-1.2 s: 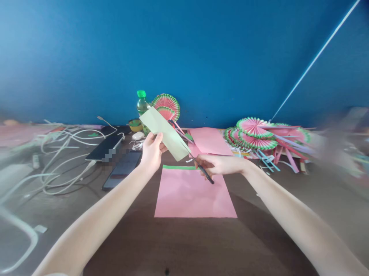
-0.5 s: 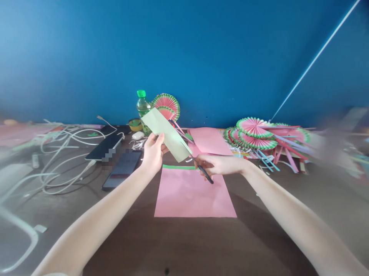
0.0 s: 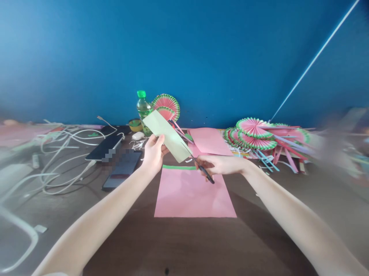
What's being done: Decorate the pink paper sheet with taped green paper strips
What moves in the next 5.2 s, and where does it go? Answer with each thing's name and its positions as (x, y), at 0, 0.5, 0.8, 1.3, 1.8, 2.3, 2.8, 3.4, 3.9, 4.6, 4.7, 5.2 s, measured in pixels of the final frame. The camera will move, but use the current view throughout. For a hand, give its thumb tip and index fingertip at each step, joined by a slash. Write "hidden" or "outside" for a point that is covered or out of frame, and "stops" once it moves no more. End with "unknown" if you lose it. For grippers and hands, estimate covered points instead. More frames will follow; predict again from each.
light green paper piece: (167, 136) (170, 138) (171, 138) (174, 141) (175, 142) (175, 143) (176, 144) (182, 149) (182, 150) (182, 154) (182, 154) (189, 160)
left hand: (166, 135)/(164, 136) (173, 139)/(169, 136) (178, 143)/(169, 136) (180, 146)/(171, 137) (182, 148)/(173, 139) (183, 148)/(174, 139) (181, 148)/(174, 141) (189, 153)/(181, 145) (191, 154)/(182, 146) (180, 145)/(181, 146) (181, 146)/(182, 147) (186, 152)/(187, 151)
right hand: (202, 174)/(199, 171) (202, 173)/(200, 171) (203, 173)/(200, 171) (201, 171)/(199, 169) (200, 171)/(199, 168) (199, 171)/(198, 169) (199, 170)/(198, 169) (198, 167)/(198, 167) (197, 167)/(198, 167) (196, 170)/(199, 169) stops

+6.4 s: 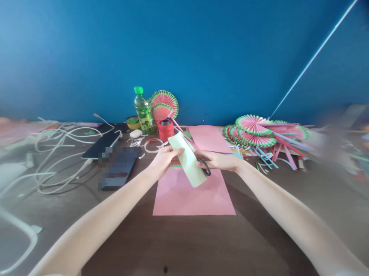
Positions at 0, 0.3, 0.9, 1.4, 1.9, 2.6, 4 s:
light green paper piece: (187, 159) (188, 160) (190, 166) (191, 167) (191, 167) (189, 166) (198, 135)
black-handled scissors: (200, 160) (200, 158) (199, 157) (198, 156) (198, 157) (197, 157) (220, 130)
left hand: (186, 149)/(186, 150) (186, 150)/(187, 150) (188, 154)/(189, 154) (188, 154)/(189, 154) (188, 155)/(190, 154) (188, 155)/(189, 155) (193, 139)/(193, 134)
right hand: (195, 167)/(194, 165) (196, 163)/(189, 162) (197, 159)/(191, 160) (194, 161)/(187, 158) (194, 162)/(190, 160) (195, 162)/(194, 160) (218, 140)/(218, 132)

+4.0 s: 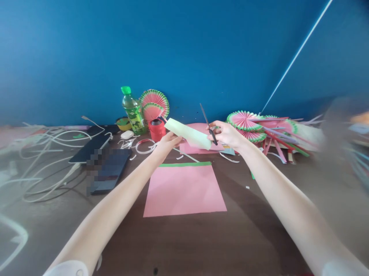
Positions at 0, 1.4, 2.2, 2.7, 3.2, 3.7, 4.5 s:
light green paper piece: (188, 134) (203, 141) (205, 141) (205, 141) (204, 138) (204, 134) (188, 133)
black-handled scissors: (209, 128) (212, 136) (215, 131) (219, 135) (217, 138) (218, 137) (203, 134)
thin light green paper strip: hidden (180, 169) (179, 167) (179, 167) (179, 167) (179, 168) (170, 168)
left hand: (182, 139)/(183, 133) (172, 169)/(172, 169) (171, 168)/(170, 167) (172, 169)/(170, 165) (171, 169)/(171, 166) (171, 169)/(171, 167) (177, 134)/(177, 134)
right hand: (207, 138)/(207, 130) (216, 143)/(209, 137) (219, 139)/(214, 134) (222, 141)/(217, 134) (223, 146)/(216, 139) (224, 142)/(217, 134) (202, 145)/(200, 137)

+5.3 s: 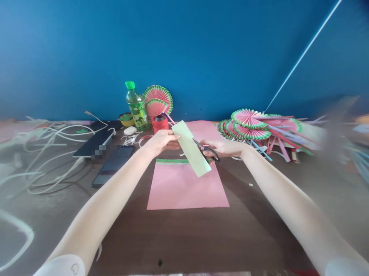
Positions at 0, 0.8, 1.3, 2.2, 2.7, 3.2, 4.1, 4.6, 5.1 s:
light green paper piece: (191, 149) (192, 149) (192, 149) (191, 149) (191, 150) (184, 143) (176, 156) stops
left hand: (182, 137)/(183, 138) (183, 139)/(184, 139) (182, 139)/(183, 139) (183, 138)/(184, 136) (185, 138)/(185, 137) (177, 132)/(178, 132) (183, 138)/(179, 144) (183, 138)/(178, 143) (181, 140)/(176, 141)

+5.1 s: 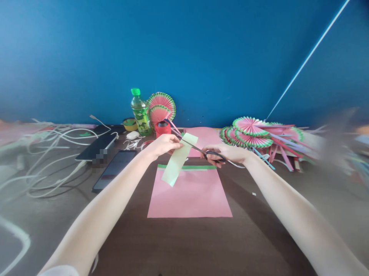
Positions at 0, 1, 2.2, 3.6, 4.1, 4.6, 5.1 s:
light green paper piece: (179, 159) (172, 146) (201, 148) stops
black-handled scissors: (205, 153) (223, 150) (224, 147) stops
left hand: (184, 146)/(179, 147) (178, 136)/(176, 138) (178, 167)/(175, 166) (178, 171)/(174, 167) stops
right hand: (205, 156)/(202, 159) (226, 148)/(225, 144) (194, 158)/(192, 159) (211, 171)/(215, 170) stops

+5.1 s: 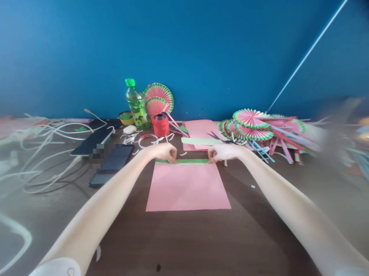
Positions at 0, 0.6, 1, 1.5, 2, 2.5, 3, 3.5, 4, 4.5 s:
roll of white tape: (148, 140) (148, 140) (148, 140) (148, 140) (149, 141) (150, 142) (149, 136) (171, 139) (182, 138) (179, 132)
left hand: (176, 165)/(172, 161) (177, 165)/(172, 161) (177, 165)/(172, 161) (177, 165)/(172, 161) (170, 150)/(170, 149) (150, 150)/(150, 149) (152, 132)/(151, 132) (162, 143)/(161, 142) (175, 140)/(175, 140) (175, 134)/(174, 134)
right hand: (210, 164)/(213, 162) (210, 163)/(213, 162) (206, 161)/(210, 161) (206, 162)/(210, 161) (206, 162)/(210, 161) (206, 158)/(208, 161) (203, 148)/(205, 153) (198, 143)/(196, 145) (193, 146)/(192, 138) (201, 139)/(201, 138)

